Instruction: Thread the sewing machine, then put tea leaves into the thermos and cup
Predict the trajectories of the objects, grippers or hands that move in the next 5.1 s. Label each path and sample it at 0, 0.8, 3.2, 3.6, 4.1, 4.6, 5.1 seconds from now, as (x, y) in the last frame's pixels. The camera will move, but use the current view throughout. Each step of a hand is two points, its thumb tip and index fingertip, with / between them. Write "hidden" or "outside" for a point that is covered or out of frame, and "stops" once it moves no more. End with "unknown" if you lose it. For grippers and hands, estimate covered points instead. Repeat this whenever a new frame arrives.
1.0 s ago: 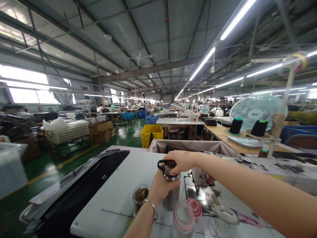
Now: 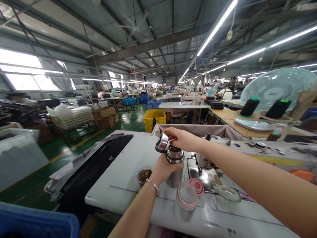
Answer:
steel thermos: (175, 169) (176, 169) (185, 166) (183, 166) (169, 163) stops
steel thermos lid with black strap: (163, 142) (172, 151) stops
small metal tea strainer: (175, 151) (176, 152) (202, 155) (198, 174) (198, 178) hidden hidden
clear jar of tea leaves: (145, 178) (145, 178) (145, 178) (145, 178) (145, 180) (145, 194) (145, 206)
left hand: (183, 167)/(177, 150) (184, 165)/(180, 152) (190, 166)/(185, 159) (187, 171)/(176, 156) (151, 188)/(135, 174) (152, 204)/(141, 185) (151, 219)/(142, 192)
right hand: (173, 145)/(164, 135) (175, 152)/(174, 148) (205, 150)/(203, 149) (202, 179)/(202, 180) (202, 190)/(205, 193) (153, 190)/(146, 193) (146, 200)/(144, 202)

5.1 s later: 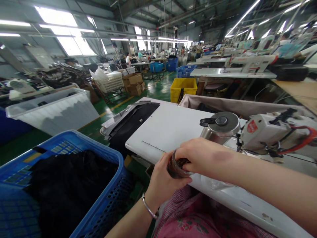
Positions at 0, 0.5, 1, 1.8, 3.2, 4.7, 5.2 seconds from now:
steel thermos lid with black strap: (223, 123) (223, 123) (223, 123) (223, 123) (223, 123) (244, 119) (239, 119)
clear jar of tea leaves: (177, 165) (179, 162) (180, 160) (180, 156) (182, 144) stops
pinch of tea leaves: hidden hidden (179, 150) (180, 142) (258, 91) (245, 114) hidden
left hand: (190, 181)/(180, 155) (190, 177)/(178, 151) (189, 174)/(176, 149) (189, 170)/(176, 147) (226, 148)/(202, 109) (242, 131)/(221, 105) (187, 157)/(171, 136)
right hand: (187, 164)/(183, 164) (186, 154)/(179, 157) (187, 147)/(180, 151) (189, 139)/(182, 141) (265, 86)/(260, 84) (249, 113)/(237, 116) (247, 151)/(230, 153)

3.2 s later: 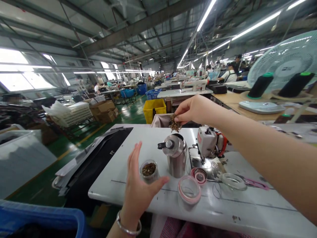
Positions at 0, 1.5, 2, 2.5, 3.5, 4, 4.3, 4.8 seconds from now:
steel thermos lid with black strap: (171, 145) (166, 150) (171, 147) stops
clear jar of tea leaves: (149, 172) (149, 172) (149, 172) (145, 183) (147, 197) (145, 192) (145, 190) (145, 187)
pinch of tea leaves: (175, 124) (177, 139) hidden hidden hidden hidden hidden hidden
pinch of tea leaves: hidden hidden hidden hidden hidden (139, 184) (137, 179) (132, 166)
left hand: (165, 176)/(139, 146) (170, 158)/(156, 138) (148, 191)/(130, 172) (151, 192)/(141, 176) (156, 211)/(146, 187) (152, 206)/(142, 183) (152, 204)/(141, 182) (152, 202)/(142, 182)
right hand: (177, 120)/(175, 119) (178, 138)/(174, 141) (167, 180)/(158, 186) unknown

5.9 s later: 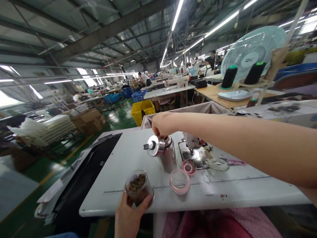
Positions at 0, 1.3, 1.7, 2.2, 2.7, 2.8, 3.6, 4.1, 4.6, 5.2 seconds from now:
small metal tea strainer: hidden hidden (193, 163) (192, 159) (164, 135) (165, 138) (162, 137) stops
clear jar of tea leaves: (139, 188) (143, 175) (139, 173) stops
pink cup lid: (189, 167) (189, 167) (189, 167) (189, 167) (189, 167) (189, 167) (188, 168) (202, 169) (195, 177) (195, 170)
pink strainer insert: (189, 167) (189, 167) (189, 167) (189, 167) (189, 167) (189, 167) (188, 168) (202, 169) (195, 176) (194, 170)
left hand: (149, 193)/(137, 186) (154, 180)/(143, 173) (148, 178)/(134, 167) unknown
right hand: (165, 138)/(161, 138) (178, 129)/(176, 132) (202, 162)/(207, 166) (195, 155)/(195, 158) (162, 134)/(162, 134) (162, 137)/(162, 136) (189, 176)/(187, 158) (202, 175)/(195, 155) (192, 183)/(190, 167) (195, 180)/(184, 157)

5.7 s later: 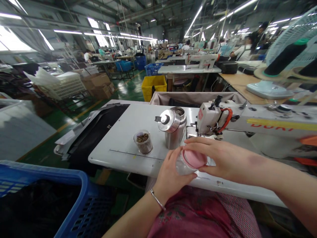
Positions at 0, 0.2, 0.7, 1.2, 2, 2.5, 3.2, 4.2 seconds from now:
clear cup with pink rim: (187, 163) (186, 162) (184, 162) (184, 165) (190, 169) (191, 168) (182, 164) (199, 172)
pink cup lid: (195, 157) (198, 152) (213, 148) (200, 156) hidden hidden (201, 158) (219, 168)
pink strainer insert: (194, 155) (189, 156) (188, 156) (189, 160) (200, 164) (202, 162) (188, 159) hidden
left hand: (195, 176)/(184, 148) (196, 176)/(184, 148) (195, 175)/(181, 147) (194, 181)/(183, 150) (204, 190)/(193, 155) (203, 189)/(192, 155) (192, 176)/(182, 151) (212, 190)/(207, 159)
right hand: (201, 163)/(185, 149) (204, 165)/(191, 145) (208, 156)/(210, 142) (210, 157)/(204, 150) (211, 168)/(206, 167) (214, 171)/(213, 175) (202, 164)/(203, 149) (222, 185)/(212, 152)

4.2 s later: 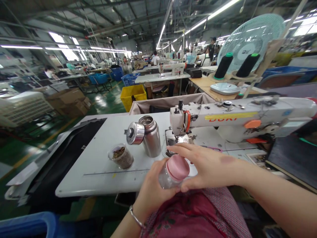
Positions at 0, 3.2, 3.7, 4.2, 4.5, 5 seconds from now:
clear jar of tea leaves: (121, 156) (122, 157) (135, 172) (186, 182) (189, 181) (207, 184)
clear jar lid: hidden (203, 153) (199, 154) (192, 177) (194, 176) (217, 176)
left hand: (178, 189)/(171, 161) (136, 160)/(120, 154) (145, 182)/(126, 168) (194, 198)/(183, 173) (201, 195)/(187, 170) (223, 198)/(201, 167)

